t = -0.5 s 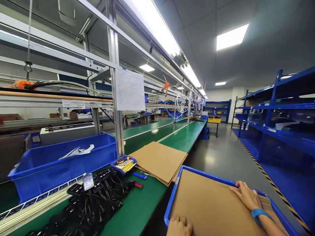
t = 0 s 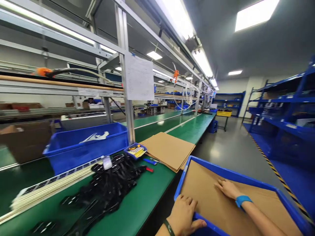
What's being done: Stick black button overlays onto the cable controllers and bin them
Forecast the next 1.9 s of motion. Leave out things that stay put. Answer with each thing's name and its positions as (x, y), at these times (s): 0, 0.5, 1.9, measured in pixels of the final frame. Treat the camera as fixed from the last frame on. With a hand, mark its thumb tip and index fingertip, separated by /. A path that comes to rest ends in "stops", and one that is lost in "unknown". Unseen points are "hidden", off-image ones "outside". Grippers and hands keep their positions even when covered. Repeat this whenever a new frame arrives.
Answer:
brown cardboard sheet: (231, 205) (193, 181) hidden
bunch of black cable controllers: hidden (64, 235) outside
left hand: (210, 229)/(198, 208) outside/(81, 228) outside
right hand: (218, 182)/(219, 182) (163, 187)/(161, 184) outside

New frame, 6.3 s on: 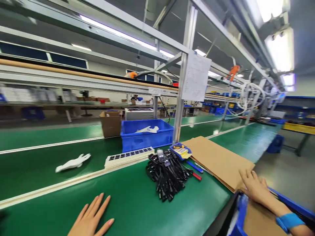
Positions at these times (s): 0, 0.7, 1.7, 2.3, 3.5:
bunch of black cable controllers: hidden (157, 177) (131, 229) outside outside
single black cable controller: hidden hidden (138, 207) (144, 194) (139, 195)
left hand: (110, 220)/(110, 199) (110, 222)/(108, 199) outside/(118, 225) outside/(128, 226) outside/(129, 212)
right hand: (241, 187)/(238, 171) (163, 169)/(166, 155) (140, 216)/(136, 203) (141, 203)/(138, 197) (151, 197)/(149, 200)

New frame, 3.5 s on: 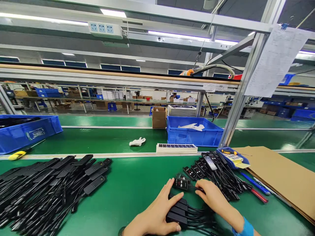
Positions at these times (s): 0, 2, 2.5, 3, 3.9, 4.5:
bunch of black cable controllers: (187, 215) outside outside outside hidden hidden
single black cable controller: (184, 183) (191, 174) (191, 174) (191, 174) (191, 174) hidden
bunch of black cable controllers: hidden hidden hidden hidden (205, 171) (177, 200)
right hand: (199, 190)/(197, 192) outside outside outside (203, 175)/(202, 163) (191, 205)/(177, 195)

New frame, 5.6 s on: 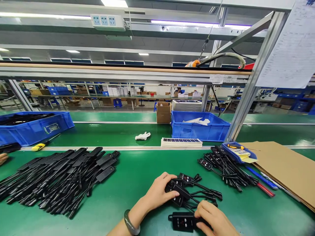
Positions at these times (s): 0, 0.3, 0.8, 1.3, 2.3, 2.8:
bunch of black cable controllers: (187, 198) (188, 198) (185, 200) (183, 204) stops
left hand: (179, 194)/(178, 179) (182, 201)/(180, 179) (182, 232)/(183, 179) outside/(183, 181) (181, 229)/(186, 188) (181, 226)/(177, 174)
right hand: (200, 221)/(197, 222) (195, 219)/(192, 221) (197, 205)/(188, 192) (182, 195)/(178, 198) (189, 192)/(186, 191) (184, 188)/(178, 184)

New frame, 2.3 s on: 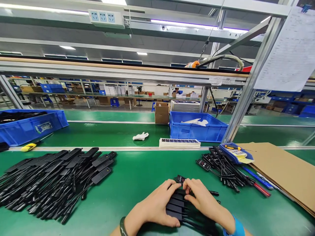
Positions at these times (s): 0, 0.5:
left hand: (180, 232)/(185, 190) (180, 228)/(176, 175)
right hand: (188, 193)/(185, 193) (182, 189)/(177, 185)

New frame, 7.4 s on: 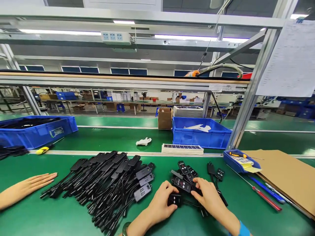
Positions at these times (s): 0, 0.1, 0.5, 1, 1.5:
bunch of black cable controllers: (187, 187) (187, 188) (186, 193) (188, 201) (187, 203)
left hand: (173, 209)/(178, 194) (172, 209)/(180, 199) (181, 222)/(180, 202) (174, 227)/(182, 215) outside/(185, 206)
right hand: (194, 190)/(192, 183) (196, 193)/(194, 190) (190, 204)/(188, 205) (201, 199)/(196, 202) (197, 208)/(198, 207)

